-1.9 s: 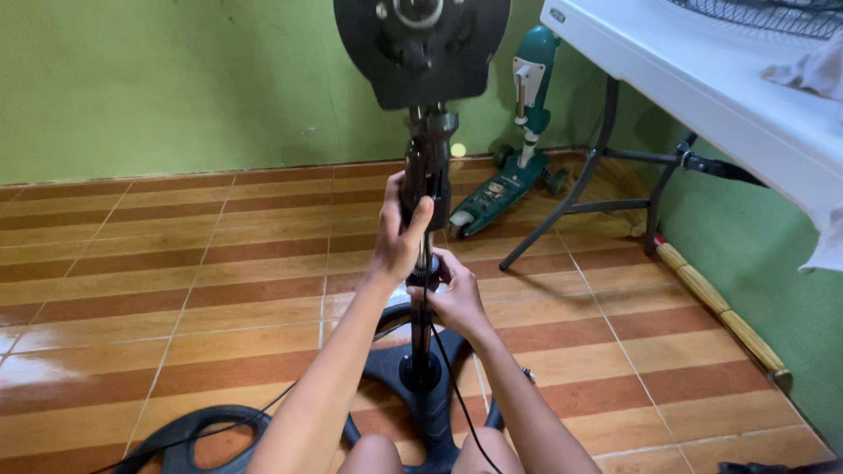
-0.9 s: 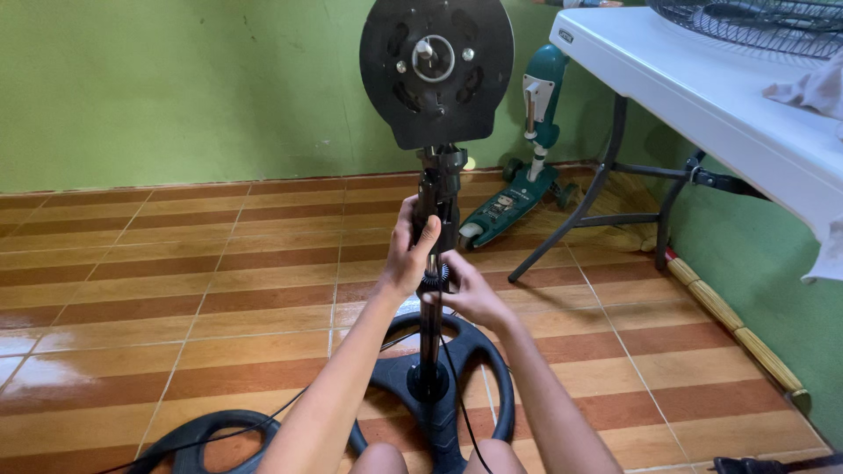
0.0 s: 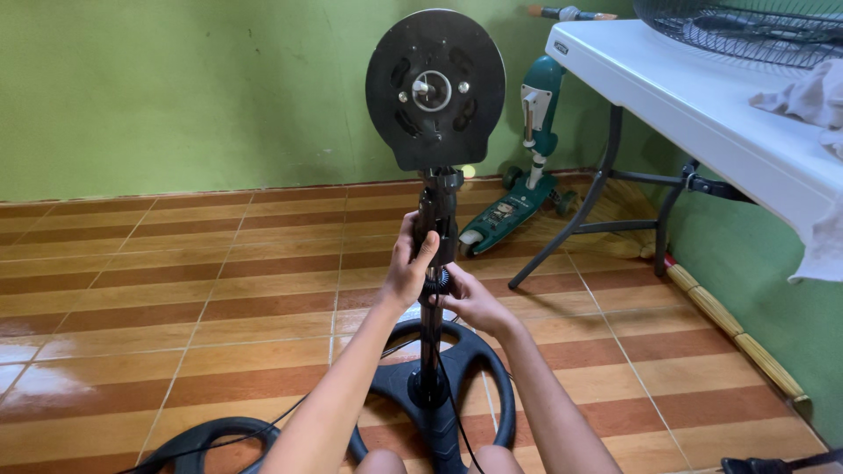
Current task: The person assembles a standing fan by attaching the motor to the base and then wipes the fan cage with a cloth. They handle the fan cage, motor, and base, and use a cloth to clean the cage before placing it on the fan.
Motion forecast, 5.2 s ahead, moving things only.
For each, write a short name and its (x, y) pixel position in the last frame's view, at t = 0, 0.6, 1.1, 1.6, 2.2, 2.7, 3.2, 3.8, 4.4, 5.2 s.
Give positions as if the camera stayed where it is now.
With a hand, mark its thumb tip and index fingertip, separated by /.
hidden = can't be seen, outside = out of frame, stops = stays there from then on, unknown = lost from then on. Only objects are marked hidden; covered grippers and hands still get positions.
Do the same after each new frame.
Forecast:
left hand: (436, 234)/(434, 216) (434, 236)/(435, 222) (436, 237)/(436, 219) (439, 237)/(439, 219) (448, 241)/(439, 214) (480, 236)/(460, 198) (471, 235)/(453, 204) (472, 235)/(457, 212) (471, 236)/(453, 204) (444, 311)/(416, 244)
right hand: (430, 301)/(426, 261) (425, 299)/(423, 267) (422, 303)/(417, 273) (409, 288)/(417, 277) (413, 277)/(424, 266) (428, 297)/(427, 271) (416, 276)/(438, 261) (418, 295)/(423, 280) (418, 282)/(428, 273) (422, 308)/(417, 269)

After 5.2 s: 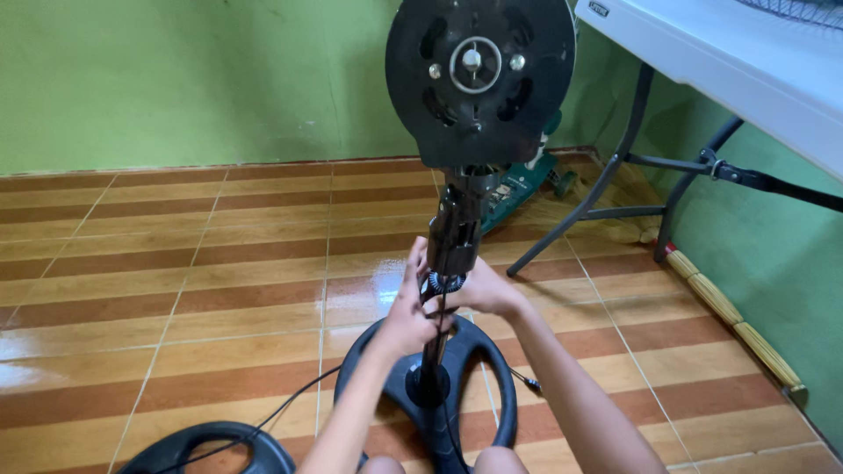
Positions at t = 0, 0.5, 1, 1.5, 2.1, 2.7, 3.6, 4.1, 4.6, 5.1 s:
black fan stand with three-spoke base: (458, 221) (460, 222) (461, 206) (469, 201) (469, 207) (465, 202) (460, 191) (467, 202) (486, 238) (485, 279)
left hand: (449, 315)/(419, 241) (476, 284)/(441, 257) (462, 267)/(449, 256) (479, 275)/(456, 263) (474, 289)/(457, 273) (474, 284)/(455, 268) (473, 271)/(455, 255) (480, 269)/(455, 248) (424, 295)/(420, 259) (362, 361)/(389, 289)
right hand: (427, 314)/(420, 269) (446, 308)/(429, 269) (414, 224)/(438, 201) (426, 224)/(440, 213) (425, 228)/(440, 215) (425, 230)/(437, 217) (421, 214)/(439, 197) (426, 209)/(445, 186) (464, 285)/(489, 246) outside

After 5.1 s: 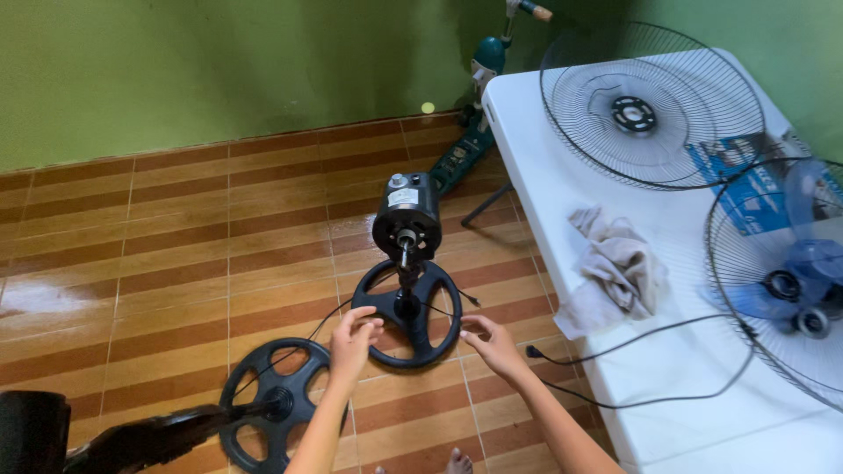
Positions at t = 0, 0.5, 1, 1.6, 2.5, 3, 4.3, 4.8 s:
blue fan blade: (806, 263) (806, 263) (806, 263) (806, 263) (812, 267) outside outside outside
black ring nut: (781, 286) (781, 286) (781, 286) (781, 286) (752, 296) (784, 289) outside outside
black spinner cap: (813, 323) (813, 323) (813, 323) (813, 323) (820, 326) outside outside outside
left hand: (369, 322)/(372, 309) (381, 336)/(384, 322) (439, 266)/(448, 282) (583, 262)/(587, 265) (761, 290)/(748, 281) (796, 281)/(791, 281) outside outside
right hand: (463, 334)/(462, 322) (505, 362)/(499, 351) (525, 327)/(521, 316) (691, 350)/(683, 341) (804, 331)/outside outside outside outside

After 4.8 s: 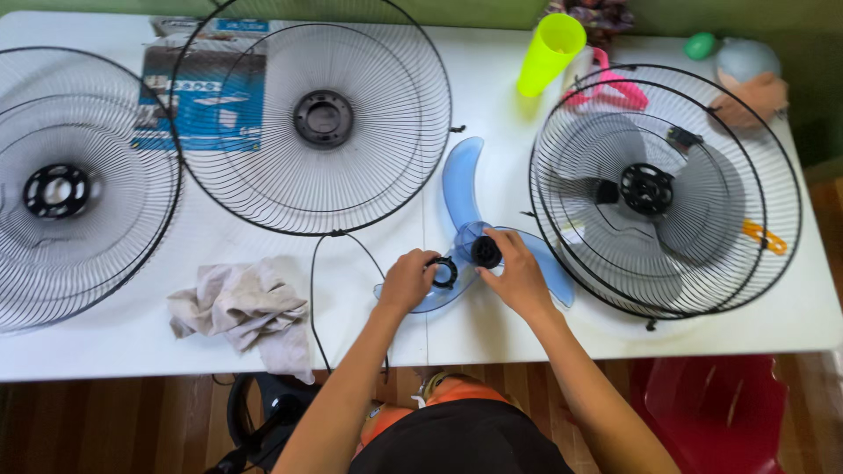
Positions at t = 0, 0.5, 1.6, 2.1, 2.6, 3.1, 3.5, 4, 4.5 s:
black fan stand with three-spoke base: (263, 428) (263, 428) (263, 428) (263, 428) (263, 428) (263, 428) (198, 416) (165, 446) outside
blue fan blade: (474, 246) (451, 242) (451, 242) (451, 242) (451, 242) (451, 242) (451, 242) (451, 242) hidden
black power cord: (336, 237) (336, 237) (288, 219) outside outside outside outside outside outside
left hand: (437, 268)/(439, 258) (311, 300)/(308, 288) (265, 279)/(264, 267) outside outside outside outside outside outside
right hand: (480, 272)/(487, 231) (392, 259)/(397, 246) (344, 221)/(350, 224) (230, 415)/(247, 414) outside outside outside outside outside

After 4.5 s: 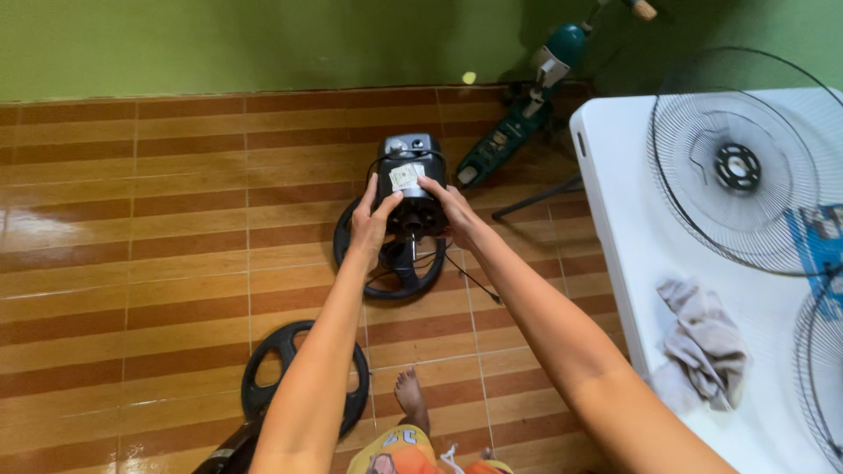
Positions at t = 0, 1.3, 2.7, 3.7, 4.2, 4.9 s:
black fan stand with three-spoke base: (408, 208) (355, 132) (354, 143) stops
black fan stand with five-spoke base: (261, 415) (261, 415) (261, 415) (261, 415) (261, 415) (193, 461)
left hand: (398, 194)/(375, 174) (335, 99)/(321, 95) (346, 145)/(336, 141) (258, 469)/(258, 450) outside outside
right hand: (424, 178)/(418, 194) (360, 122)/(381, 88) (410, 129)/(414, 114) (357, 367)/(343, 357) (208, 452)/(210, 411) outside/(198, 439)

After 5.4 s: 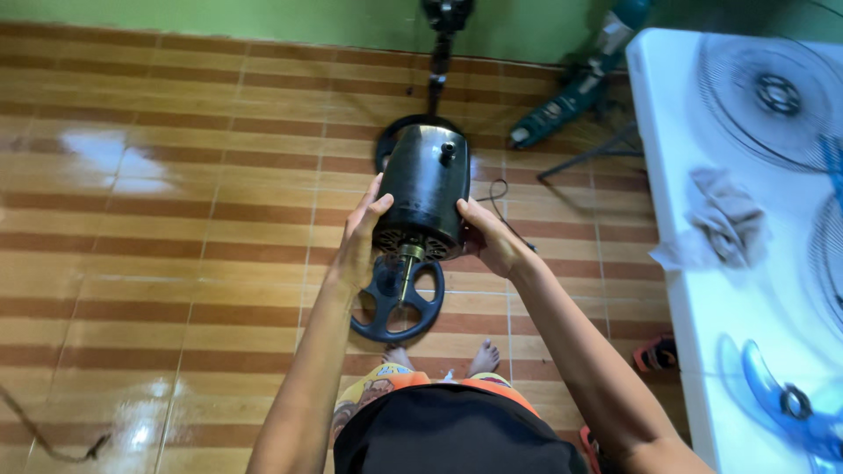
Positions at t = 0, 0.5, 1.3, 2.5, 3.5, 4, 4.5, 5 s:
black fan stand with five-spoke base: (418, 217) (494, 224) (513, 222) (523, 204) (534, 241) stops
light grey cloth: (718, 221) (718, 221) (718, 221) (718, 221) (718, 221) (718, 221) (722, 231) (768, 348)
left hand: (387, 198)/(387, 171) (508, 209)/(498, 180) (578, 212)/(535, 173) (557, 178)/(535, 171) (730, 192)/(711, 194) (776, 292)/(763, 269) (791, 256)/(774, 250) outside/(833, 265)
right hand: (462, 200)/(439, 200) (574, 205)/(542, 195) (638, 221)/(605, 177) (612, 196)/(564, 214) (669, 269)/(653, 260) (830, 383)/(828, 378) (838, 365)/(824, 356) outside/(840, 345)

